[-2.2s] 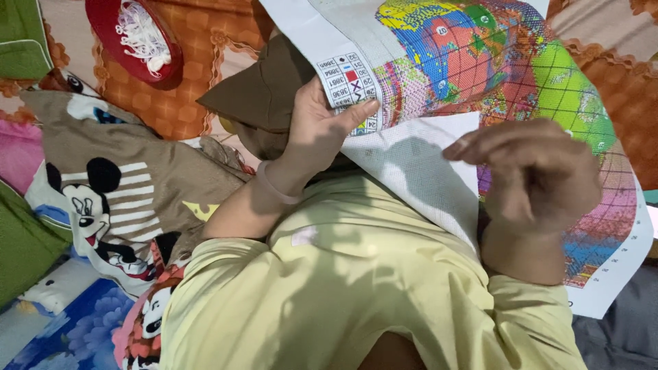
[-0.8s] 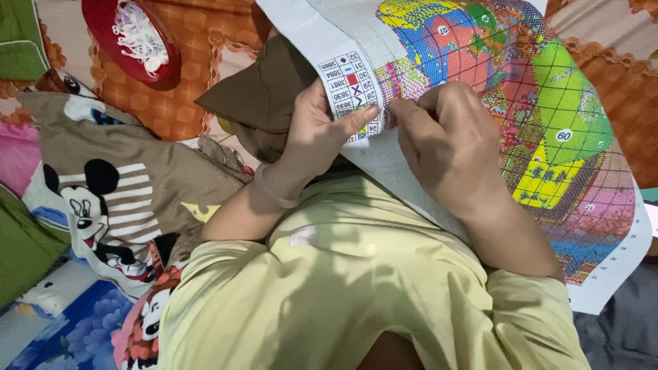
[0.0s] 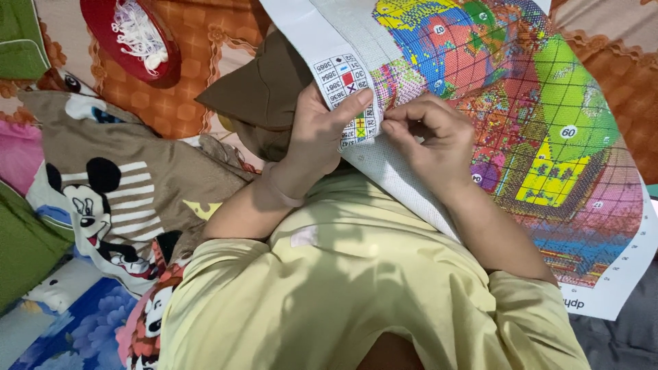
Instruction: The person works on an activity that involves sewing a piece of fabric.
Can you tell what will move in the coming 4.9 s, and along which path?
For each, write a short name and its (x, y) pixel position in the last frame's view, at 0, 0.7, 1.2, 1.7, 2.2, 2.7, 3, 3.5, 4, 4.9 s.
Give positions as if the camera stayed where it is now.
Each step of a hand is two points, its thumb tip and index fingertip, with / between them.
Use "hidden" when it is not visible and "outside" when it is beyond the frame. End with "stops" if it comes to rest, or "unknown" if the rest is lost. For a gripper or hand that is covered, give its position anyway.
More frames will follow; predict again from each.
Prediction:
colorful printed cross-stitch fabric: (488, 103) (491, 103) (490, 102) (492, 104) (493, 103) (492, 101) (494, 103) (497, 98) (471, 96) (485, 95)
sewing needle with pale thread: (383, 118) (385, 119) (385, 116) (387, 115) (388, 111) (387, 111) (391, 111) (380, 100) (456, 38) (388, 97)
left hand: (367, 93)/(367, 80) (372, 95)/(371, 82) (371, 94)/(371, 80) (375, 98)/(375, 81) (376, 110)/(370, 92) (371, 105)/(367, 89) (374, 109)/(371, 91) (373, 111)/(363, 89) (370, 97)/(364, 78) (369, 103)/(361, 79)
right hand: (380, 121)/(388, 114) (383, 122)/(390, 120) (386, 116)/(391, 116) (390, 116)/(394, 113) (387, 118)/(397, 102) (385, 120)/(397, 103) (392, 117)/(405, 94) (390, 92)/(394, 92) outside (408, 96)/(397, 90)

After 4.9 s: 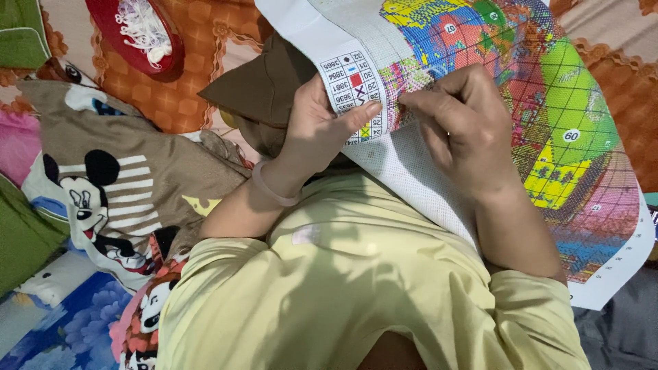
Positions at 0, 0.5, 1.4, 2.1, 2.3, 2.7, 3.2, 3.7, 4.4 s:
colorful printed cross-stitch fabric: (496, 102) (499, 103) (509, 60) (512, 92) stops
sewing needle with pale thread: (399, 101) (398, 104) (503, 110) (446, 84) (444, 85) (442, 87) (440, 88) (426, 85) hidden
left hand: (379, 105)/(372, 82) (379, 108)/(372, 83) (479, 112)/(427, 107) (426, 78)/(420, 42) (426, 80)/(419, 45) (427, 84)/(420, 42) (427, 85)/(421, 48) (427, 84)/(422, 48) (423, 82)/(416, 52)
right hand: (419, 100)/(408, 94) (422, 104)/(407, 96) (518, 109)/(514, 108) (469, 72)/(461, 76) (470, 73)/(458, 78) (460, 77)/(457, 81) (454, 78)/(455, 81) (449, 82)/(438, 78) (633, 104)/(627, 109)

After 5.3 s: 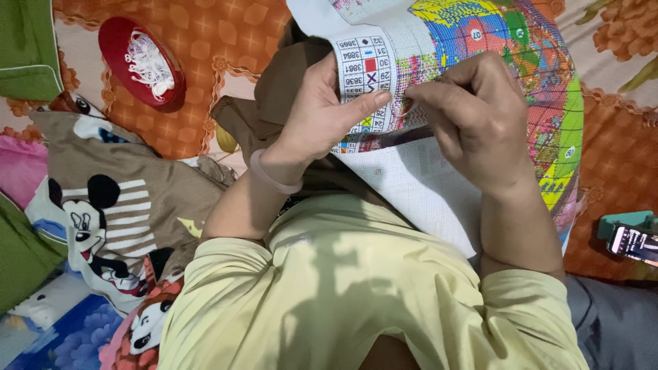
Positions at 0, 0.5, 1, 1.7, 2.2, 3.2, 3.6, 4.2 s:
colorful printed cross-stitch fabric: (463, 103) (463, 104) (465, 102) (472, 121) (471, 119) (471, 121) (473, 122) (461, 107)
left hand: (389, 94)/(381, 62) (389, 96)/(381, 65) (392, 101)/(385, 64) (391, 98)/(378, 64) (388, 100)/(379, 64) (388, 102)/(381, 66) (386, 98)/(375, 75) (384, 88)/(374, 60)
right hand: (421, 90)/(415, 86) (421, 94)/(412, 88) (431, 90)/(415, 85) (428, 72)/(420, 78) (396, 73)/(400, 84) (404, 79)/(420, 93) (408, 71)/(390, 66) (391, 112)/(385, 116)

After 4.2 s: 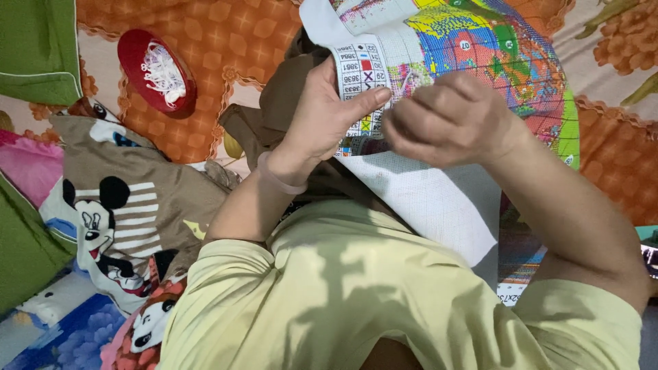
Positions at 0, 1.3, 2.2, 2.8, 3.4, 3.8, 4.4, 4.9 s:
sewing needle with pale thread: (401, 92) (432, 162) (490, 58) (401, 100) (399, 102) (402, 102) (402, 105) (402, 108)
left hand: (388, 93)/(379, 66) (389, 95)/(379, 74) (381, 100)/(376, 85) (384, 103)/(378, 82) (383, 104)/(376, 83) (387, 105)/(379, 83) (391, 104)/(387, 84) (391, 106)/(391, 86)
right hand: (395, 114)/(388, 118) (459, 204)/(452, 196) (527, 45)/(531, 48) (419, 97)/(410, 94) (419, 98)/(408, 94) (416, 96)/(416, 95) (418, 98)/(414, 99) (417, 104)/(415, 102)

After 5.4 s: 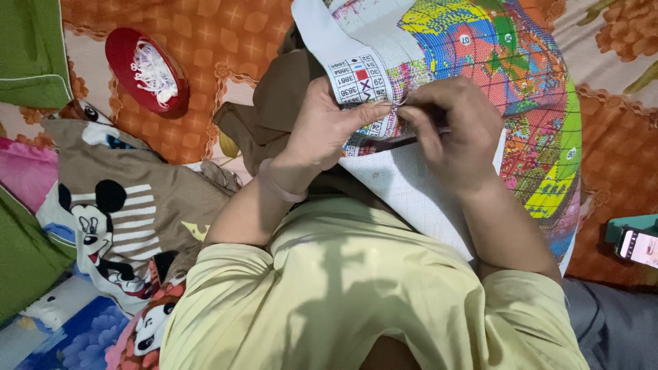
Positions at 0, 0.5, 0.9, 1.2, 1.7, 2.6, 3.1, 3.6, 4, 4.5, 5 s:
colorful printed cross-stitch fabric: (461, 108) (461, 108) (463, 109) (458, 109) (460, 108) (456, 110) (457, 110) (459, 111) (462, 123) (457, 122) (454, 122)
sewing needle with pale thread: (398, 106) (387, 101) (406, 83) (425, 64) (451, 51) (395, 98) (394, 100) (394, 100) (389, 97) (388, 102) (386, 106)
left hand: (389, 107)/(385, 88) (385, 101)/(380, 74) (389, 99)/(385, 77) (385, 102)/(384, 80) (384, 105)/(381, 84) (383, 104)/(382, 78) (383, 106)/(381, 80) (386, 112)/(379, 80) (384, 110)/(373, 81) (381, 113)/(370, 89) (379, 118)/(365, 97)
right hand: (402, 105)/(414, 98) (405, 95)/(392, 93) (498, 53)/(505, 51) (440, 80)/(435, 85) outside/(496, 15) (415, 89)/(401, 90) (412, 94)/(401, 91) (414, 81)/(421, 93) (417, 92)/(408, 86) (388, 84)/(398, 99) (387, 87)/(393, 102)

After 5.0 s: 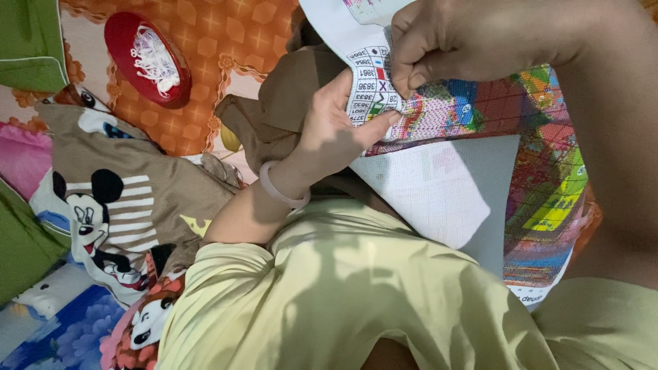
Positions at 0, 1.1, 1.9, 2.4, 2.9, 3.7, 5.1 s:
colorful printed cross-stitch fabric: (477, 123) (434, 120) (455, 108) (482, 107) (483, 107) (487, 107) (489, 110)
sewing needle with pale thread: (404, 103) hidden hidden (477, 79) (420, 94) (423, 97) (422, 104)
left hand: (398, 115)/(385, 93) (374, 135)/(366, 121) (369, 104)/(357, 89) (404, 93)/(401, 72) (407, 98)/(396, 67) (408, 100)/(402, 75) (413, 105)/(409, 82)
right hand: (407, 83)/(412, 99) (371, 155)/(375, 153) (428, 171)/(426, 178) (491, 85)/(487, 86) (446, 93)/(436, 88) (443, 90)/(439, 93) (432, 100)/(434, 97)

